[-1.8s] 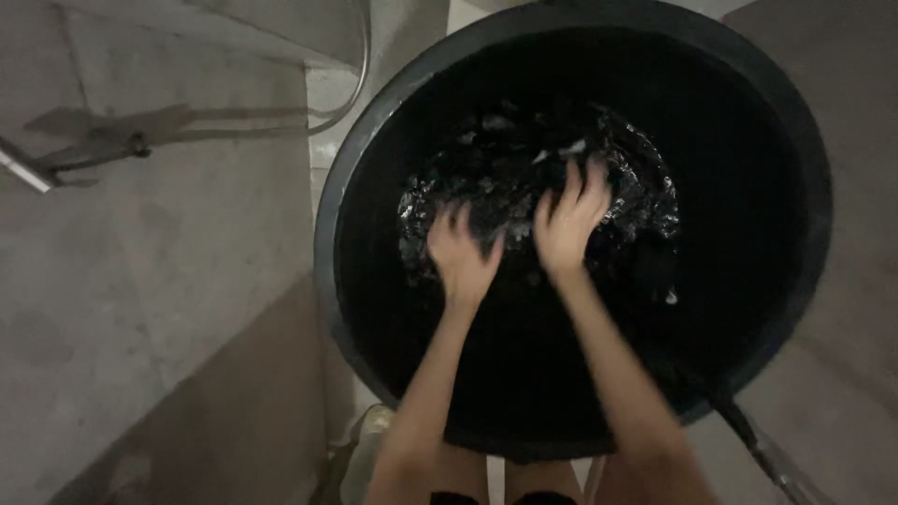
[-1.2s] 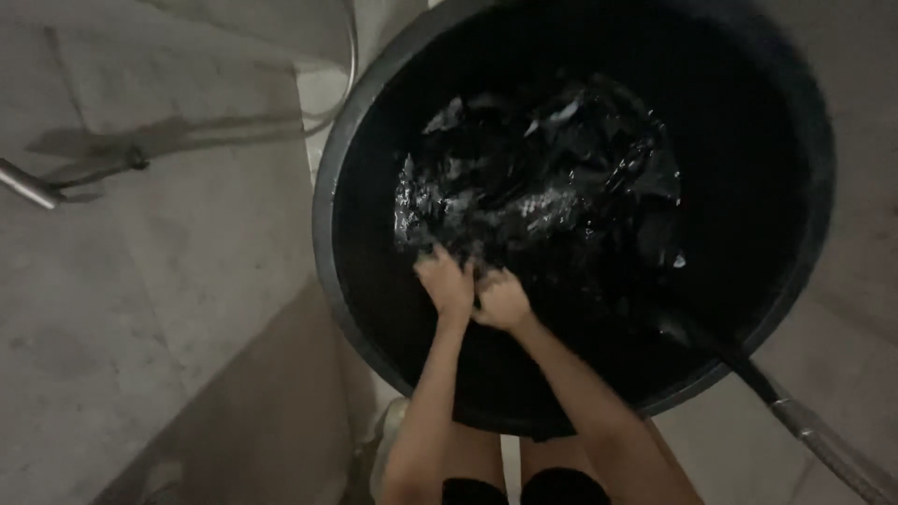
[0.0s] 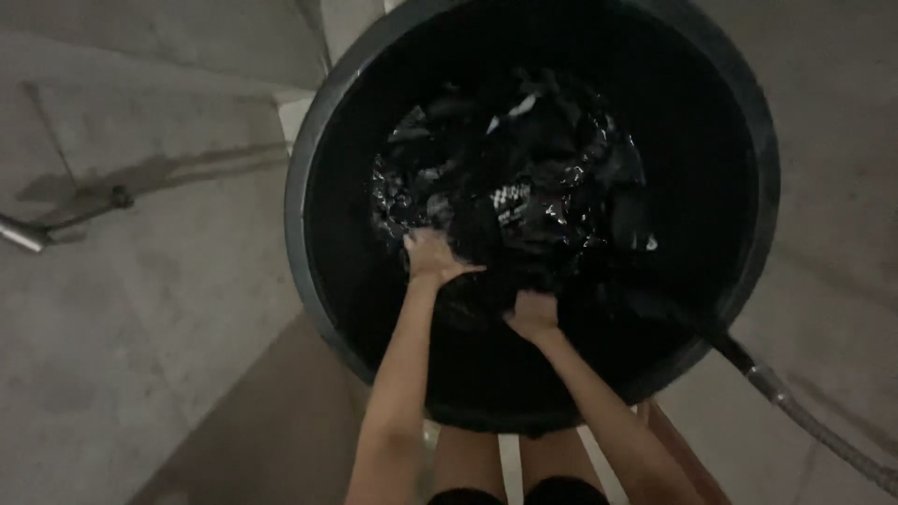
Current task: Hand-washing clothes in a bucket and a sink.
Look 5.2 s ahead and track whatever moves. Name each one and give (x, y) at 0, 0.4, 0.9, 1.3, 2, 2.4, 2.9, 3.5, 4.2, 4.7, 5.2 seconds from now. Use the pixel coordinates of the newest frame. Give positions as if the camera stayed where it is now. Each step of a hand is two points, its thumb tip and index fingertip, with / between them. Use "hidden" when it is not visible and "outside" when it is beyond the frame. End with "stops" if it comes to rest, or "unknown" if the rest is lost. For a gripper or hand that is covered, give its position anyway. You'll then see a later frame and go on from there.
left hand: (484, 269)/(441, 232) (473, 257)/(442, 223) (457, 257)/(445, 232) (448, 207)/(438, 196) (437, 241)/(419, 229) (465, 260)/(431, 245) (465, 259)/(431, 242) (486, 122)/(478, 99) (485, 133)/(474, 108) (444, 140)/(415, 117) (431, 146)/(414, 126)
right hand: (509, 307)/(532, 299) (469, 239)/(516, 189) (522, 243)/(521, 228) (446, 244)/(445, 229) (477, 220)/(484, 190) (488, 257)/(500, 225) (494, 257)/(507, 224) (502, 121)/(507, 106) (513, 135)/(518, 118) (544, 165)/(571, 134) (559, 161)/(578, 141)

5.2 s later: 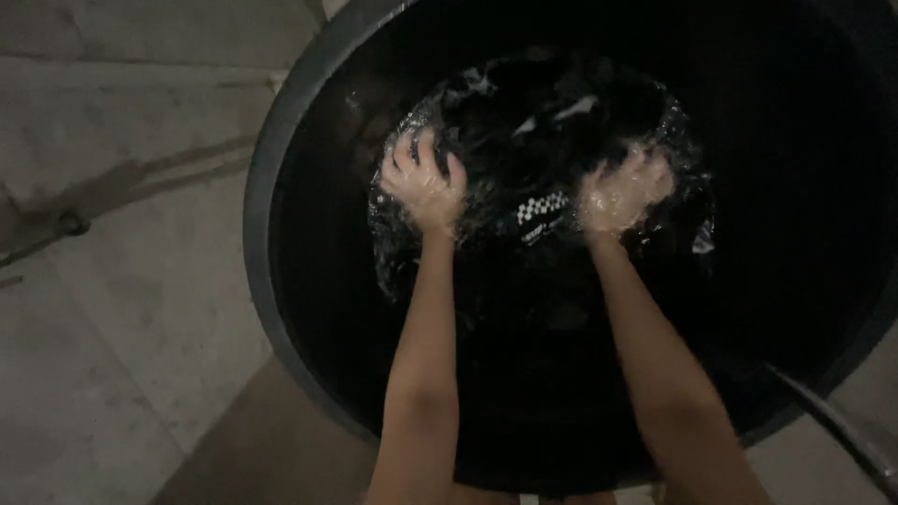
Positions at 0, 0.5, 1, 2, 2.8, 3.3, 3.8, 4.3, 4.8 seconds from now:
bundle of wet dark clothes: (539, 196) (529, 198) (531, 200) (536, 200) (538, 206) (545, 230) (557, 218) (551, 181) (548, 199)
left hand: (450, 155)/(428, 130) (482, 213)/(461, 203) (473, 214)/(463, 209) (461, 224)/(417, 208) (507, 167)/(463, 136) (629, 186)/(646, 137) (673, 187)/(674, 131) (601, 187)/(613, 141) (503, 227)/(469, 198)
right hand: (606, 169)/(633, 145) (519, 203)/(539, 194) (525, 208)/(539, 204) (538, 249)/(549, 227) (523, 147)/(529, 112) (630, 225)/(681, 218) (668, 203)/(708, 211) (632, 186)/(684, 176) (550, 220)/(575, 198)

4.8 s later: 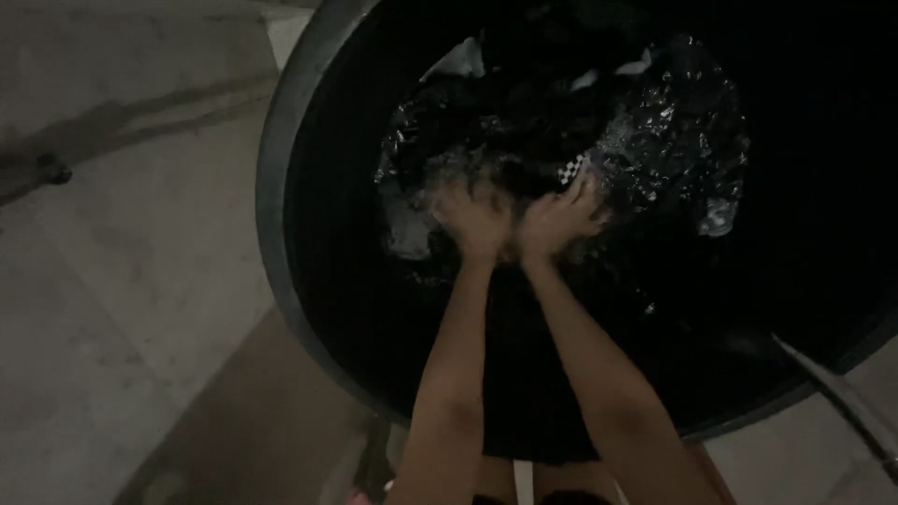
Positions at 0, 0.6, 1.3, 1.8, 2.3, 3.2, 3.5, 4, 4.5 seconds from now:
bundle of wet dark clothes: (558, 168) (527, 176) (534, 168) (539, 190) (533, 176) (530, 174) (523, 176) (522, 187) (509, 215)
left hand: (510, 196)/(477, 164) (465, 136)/(436, 94) (463, 203)/(424, 174) (504, 272)/(460, 247) (462, 228)/(418, 200) (496, 263)/(461, 247) (476, 241)/(449, 214) (459, 262)/(416, 219) (475, 327)/(439, 277)
right hand: (557, 191)/(585, 169) (484, 114)/(494, 61) (487, 137)/(505, 89) (514, 231)/(538, 205) (513, 253)/(541, 215) (509, 270)/(534, 233) (467, 217)/(476, 176) (489, 258)/(513, 211) (514, 289)/(522, 232)

